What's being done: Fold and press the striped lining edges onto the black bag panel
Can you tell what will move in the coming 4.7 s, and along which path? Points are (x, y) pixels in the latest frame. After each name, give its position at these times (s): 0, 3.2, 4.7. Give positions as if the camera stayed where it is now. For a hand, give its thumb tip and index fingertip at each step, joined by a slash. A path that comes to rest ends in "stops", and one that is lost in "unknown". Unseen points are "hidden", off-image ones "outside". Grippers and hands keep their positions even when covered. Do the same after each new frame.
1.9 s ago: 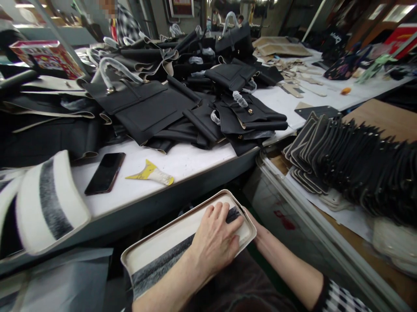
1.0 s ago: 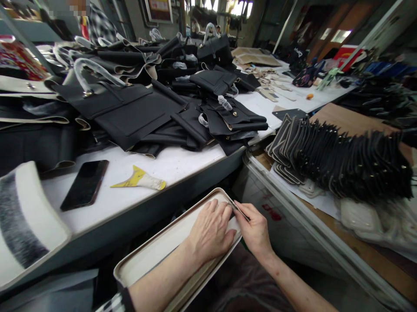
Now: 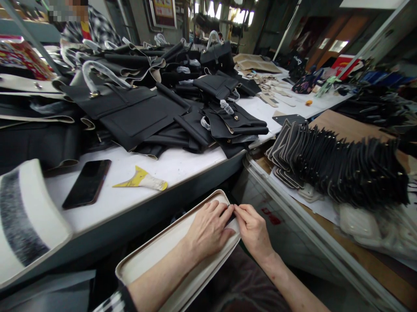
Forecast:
black bag with white striped lining panel: (177, 246) (184, 249) (189, 247)
left hand: (235, 231)/(235, 209) (236, 228)/(237, 210) (177, 258)/(181, 243)
right hand: (238, 212)/(231, 206) (219, 198)/(219, 201) (214, 228)/(209, 226)

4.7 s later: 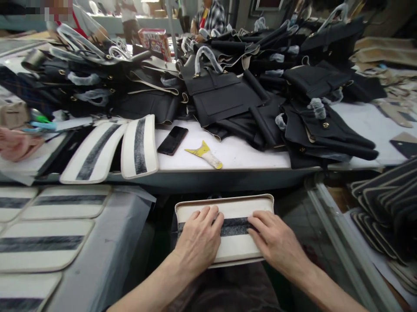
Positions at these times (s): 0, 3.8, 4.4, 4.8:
black bag with white striped lining panel: (229, 227) (249, 220) (241, 232) (236, 240)
left hand: (217, 228)/(222, 219) (251, 216)/(254, 202) (250, 223)/(255, 204) (250, 224)/(252, 207)

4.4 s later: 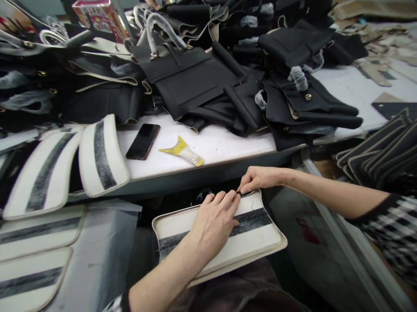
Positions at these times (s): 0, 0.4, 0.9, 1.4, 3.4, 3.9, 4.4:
black bag with white striped lining panel: (228, 232) (224, 242) (220, 234) (216, 235) (208, 242) (207, 239) (214, 234)
left hand: (237, 221)/(241, 199) (237, 223)/(237, 203) (210, 214)/(220, 197) (185, 212)/(191, 209) (163, 227)/(173, 229) (171, 220)/(180, 226) (167, 204)/(170, 212)
right hand: (241, 193)/(238, 194) (233, 193)/(228, 194) (205, 182)/(211, 190) (200, 192)/(212, 198) (164, 211)/(181, 217) (161, 216)/(164, 221) (162, 219)/(164, 216)

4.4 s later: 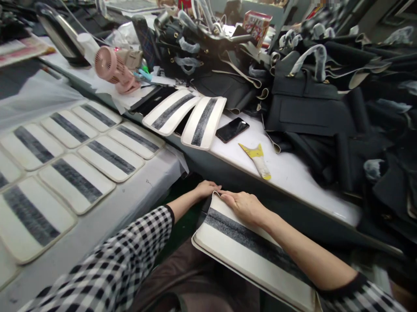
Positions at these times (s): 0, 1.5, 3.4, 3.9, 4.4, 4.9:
black bag with white striped lining panel: (255, 243) (259, 219) (259, 245) (258, 243) (254, 242) (262, 251)
left hand: (230, 188)/(222, 194) (236, 197)/(232, 200) (300, 296)/(283, 292) (296, 293)/(283, 290) (301, 297)/(289, 294) (299, 303)/(290, 297)
right hand: (223, 195)/(218, 193) (287, 229)/(276, 222) unknown

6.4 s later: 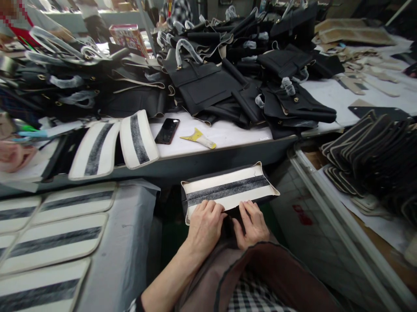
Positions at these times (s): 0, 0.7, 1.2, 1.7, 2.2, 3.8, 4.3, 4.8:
black bag with white striped lining panel: (228, 189) (228, 189) (227, 189) (226, 188) (225, 188) (242, 192) (236, 194) (234, 194)
yellow forked tool with taped handle: (199, 138) (199, 138) (199, 138) (199, 138) (199, 138) hidden hidden (292, 197)
left hand: (224, 213)/(223, 215) (217, 217)/(217, 208) (203, 216)/(203, 218) (199, 215)/(190, 204) (199, 213)/(191, 204) (311, 185)/(288, 191) (301, 188)/(280, 195) (287, 194)/(281, 194)
right hand: (236, 218)/(240, 203) (229, 222)/(229, 206) (221, 227)/(218, 211) (211, 227)/(206, 215) (215, 219)/(208, 212) unknown

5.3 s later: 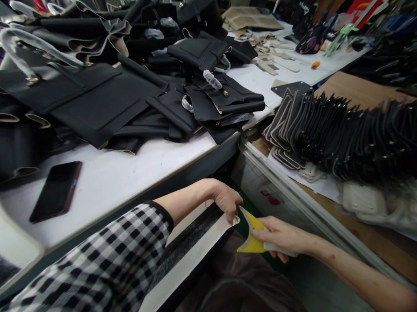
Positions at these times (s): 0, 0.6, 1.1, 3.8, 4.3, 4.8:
black bag with white striped lining panel: (192, 243) (189, 245) (184, 246) (189, 234) (192, 233) (187, 242)
yellow forked tool with taped handle: (257, 237) (247, 232) (243, 231) hidden hidden hidden
left hand: (232, 225)/(244, 212) (227, 217)/(244, 204) (232, 217)/(234, 214) (201, 189)/(208, 189) (202, 189)/(209, 191) (205, 192)/(204, 184)
right hand: (249, 231)/(254, 239) (239, 224)/(245, 235) (236, 223)/(241, 235) unknown

